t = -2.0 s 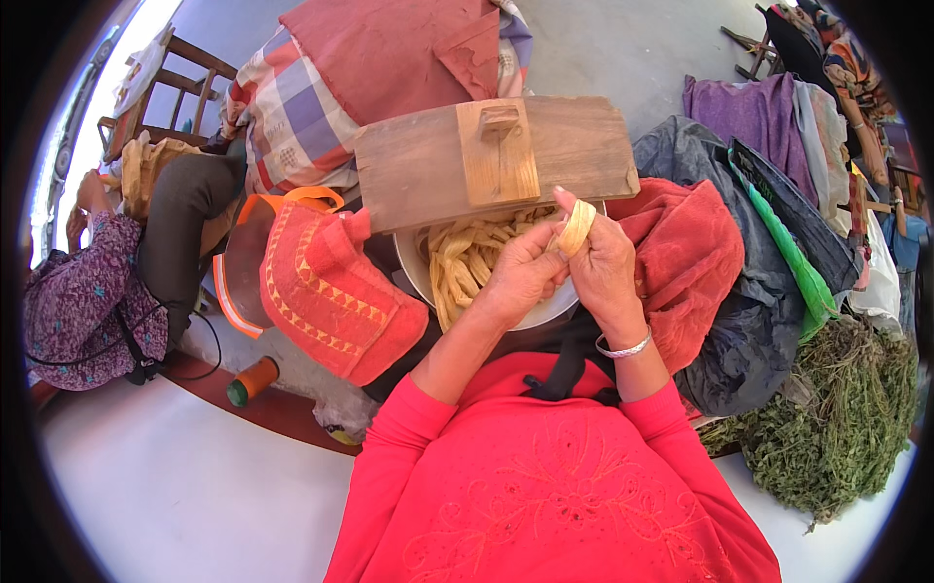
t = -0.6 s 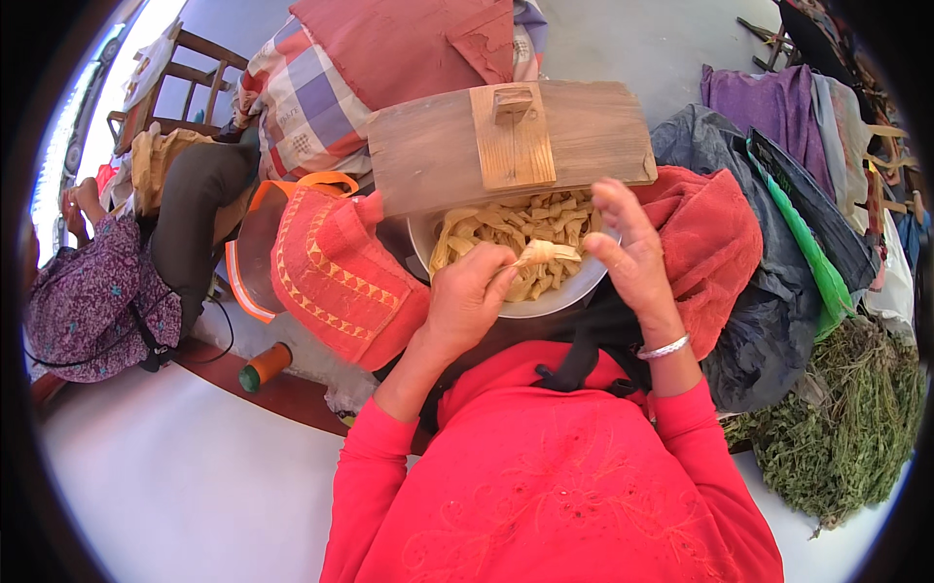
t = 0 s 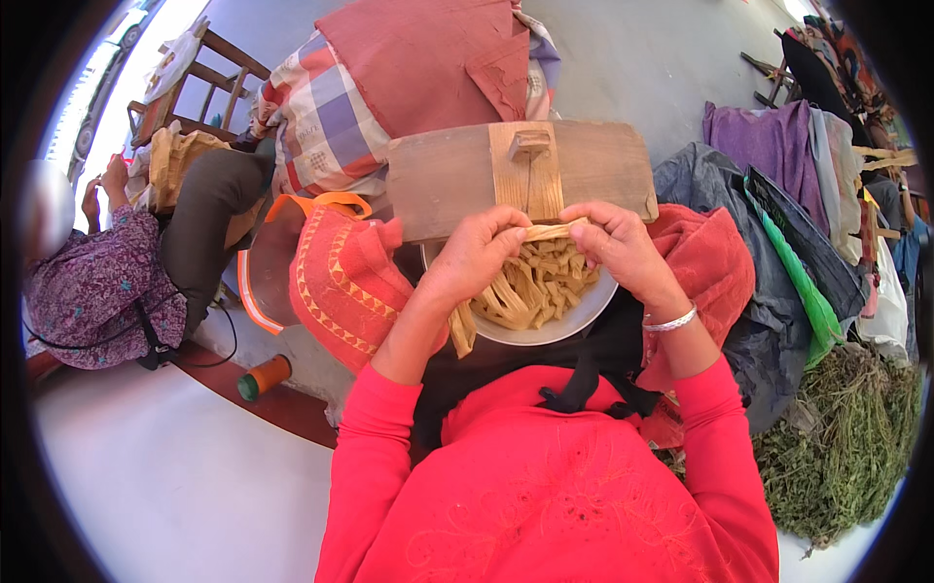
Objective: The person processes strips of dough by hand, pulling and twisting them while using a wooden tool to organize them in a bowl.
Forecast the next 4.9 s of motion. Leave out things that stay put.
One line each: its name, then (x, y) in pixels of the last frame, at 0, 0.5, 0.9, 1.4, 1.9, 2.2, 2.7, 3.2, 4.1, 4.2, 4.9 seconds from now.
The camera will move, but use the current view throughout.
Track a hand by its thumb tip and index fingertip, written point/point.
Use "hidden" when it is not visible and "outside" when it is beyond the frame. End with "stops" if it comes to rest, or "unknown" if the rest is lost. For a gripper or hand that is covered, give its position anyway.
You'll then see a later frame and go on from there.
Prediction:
long pale yellow dough strip: (543, 232) (523, 196) (535, 243) (598, 319) (539, 299) (544, 296) (575, 266) (552, 255) (533, 233) (488, 355) (561, 341)
left hand: (524, 235)/(528, 236) (498, 188)/(498, 191) (556, 241)/(555, 247) (564, 288)/(585, 295) (527, 312)/(527, 302) (537, 310)/(542, 279) (546, 282)/(555, 281) (540, 259)/(534, 255) (524, 230)/(519, 233) (564, 251)/(565, 258) (545, 279)/(544, 293)
right hand: (572, 227)/(563, 227) (552, 196)/(554, 193) (540, 232)/(553, 227) (566, 331)/(548, 310) (536, 306)/(545, 306) (541, 292)/(520, 292) (589, 248)/(585, 240) (571, 250)/(563, 248) (552, 231)/(554, 221) (548, 234)/(556, 235) (557, 374)/(539, 376)

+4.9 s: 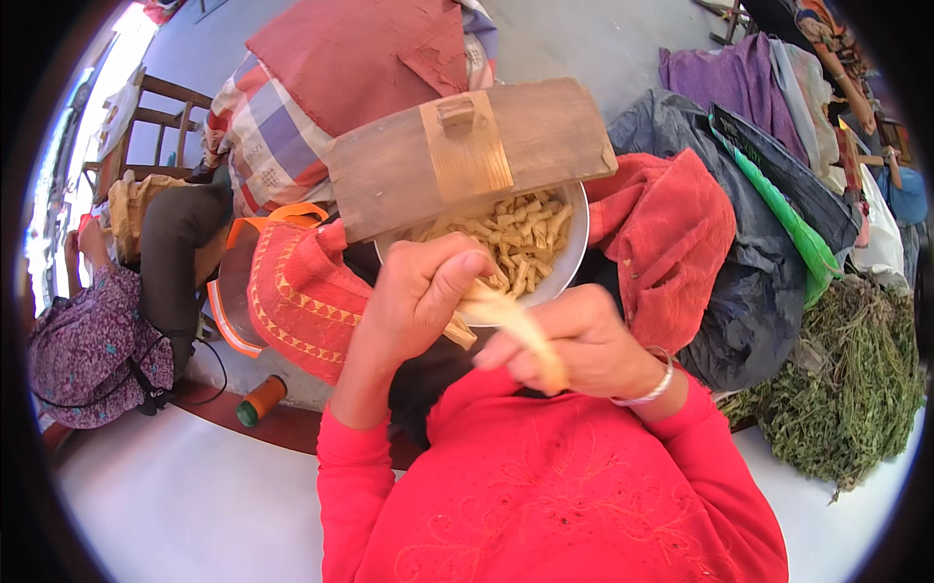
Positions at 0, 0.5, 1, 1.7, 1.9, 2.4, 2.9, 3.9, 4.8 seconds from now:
long pale yellow dough strip: (511, 321) (528, 222) (519, 268) (510, 255) (504, 250) (470, 171) (430, 175) (426, 267) (404, 372)
left hand: (480, 256)/(490, 270) (519, 249)/(519, 227) (519, 280)/(519, 248) (488, 278)/(485, 268) (495, 252)/(488, 253) (447, 168)/(453, 171) (417, 173)/(414, 168) (441, 272)/(453, 264) (436, 396)/(458, 366)
right hand: (510, 358)/(491, 363) (524, 221)/(518, 207) (516, 266)/(504, 269) (543, 200)/(534, 167) (518, 240)/(506, 237) (499, 160)/(499, 161) (517, 173)/(515, 169) (534, 236)/(535, 234) outside

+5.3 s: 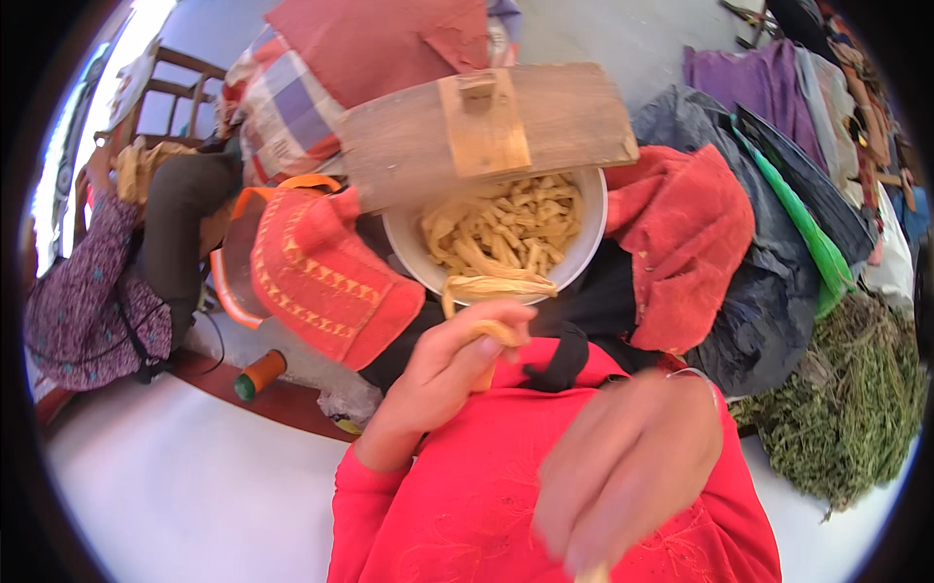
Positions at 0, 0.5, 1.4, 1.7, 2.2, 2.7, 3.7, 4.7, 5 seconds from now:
long pale yellow dough strip: (489, 335) (519, 276) (537, 205) (539, 231) (529, 196) (520, 224) (518, 195) (476, 167) (513, 193)
left hand: (496, 345)/(520, 317) (539, 290)/(541, 297) (537, 233)/(545, 215) (523, 243)/(526, 215) (521, 196)/(511, 191) (490, 241)/(487, 230) (496, 198)/(495, 207) (463, 154)/(464, 158) (514, 203)/(520, 216)
right hand: (621, 550)/(586, 553) (521, 245)/(546, 246) (541, 203)/(532, 187) (534, 225)/(512, 234) (533, 211)/(526, 200) (574, 174)/(564, 152) (544, 198)/(533, 186) (527, 161)/(529, 154) (512, 172)/(535, 178)

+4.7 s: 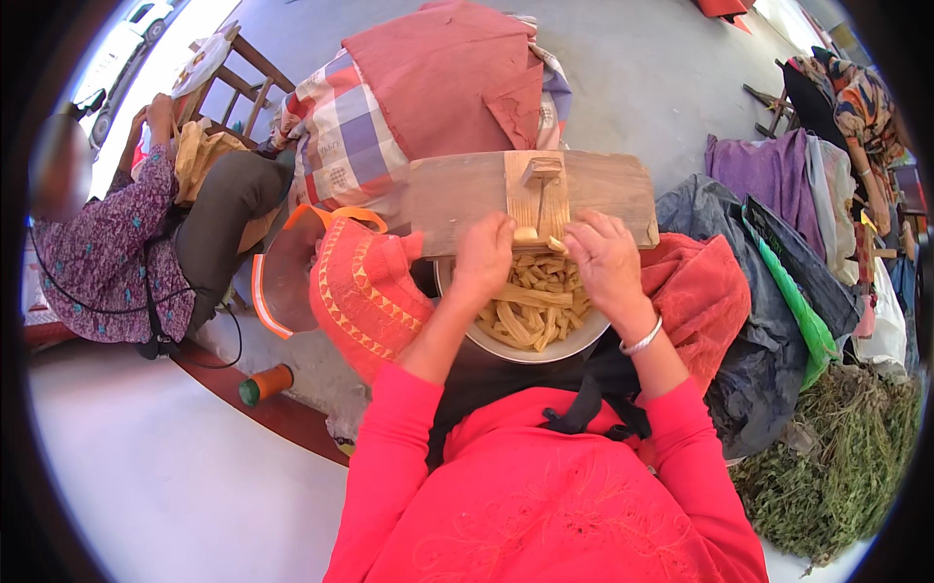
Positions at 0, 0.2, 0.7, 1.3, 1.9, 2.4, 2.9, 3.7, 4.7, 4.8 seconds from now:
long pale yellow dough strip: (524, 235) (556, 263) (597, 274) (580, 294) (571, 270) (567, 289) (556, 238) (503, 232) (600, 253) (589, 255)
left hand: (515, 222)/(514, 225) (555, 271)/(558, 284) (584, 291)/(600, 283) (562, 299)/(570, 279) (568, 279)/(573, 280) (551, 307)/(548, 297) (526, 240)/(535, 243) (496, 232)/(490, 231) (599, 285)/(609, 257) (590, 286)/(600, 259)
right hand: (570, 237)/(572, 231) (559, 245)/(575, 253) (588, 280)/(575, 260) (573, 289)/(560, 298) (579, 277)/(579, 274) (586, 278)/(590, 283) (599, 234)/(604, 260) (588, 247)/(604, 237) (596, 255)/(587, 226) (590, 257)/(581, 229)

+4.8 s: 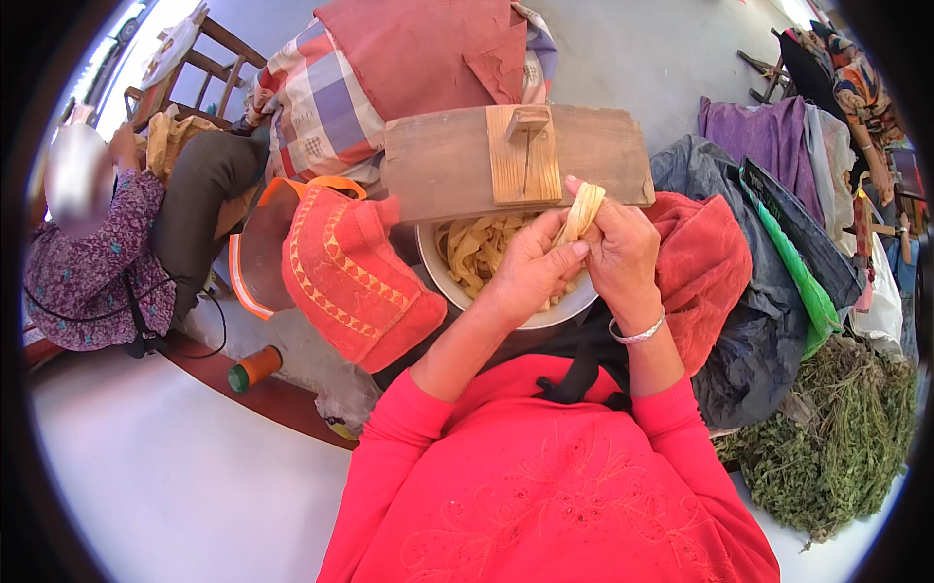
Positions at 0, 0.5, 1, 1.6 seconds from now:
long pale yellow dough strip: (581, 213) (554, 268) (568, 240) (554, 256)
left hand: (583, 246)/(592, 217) (537, 273)/(552, 246) (563, 242)/(561, 228) (540, 272)/(539, 256)
right hand: (581, 216)/(571, 185) (554, 261)/(531, 266) (557, 258)/(553, 249) (580, 248)/(578, 241)

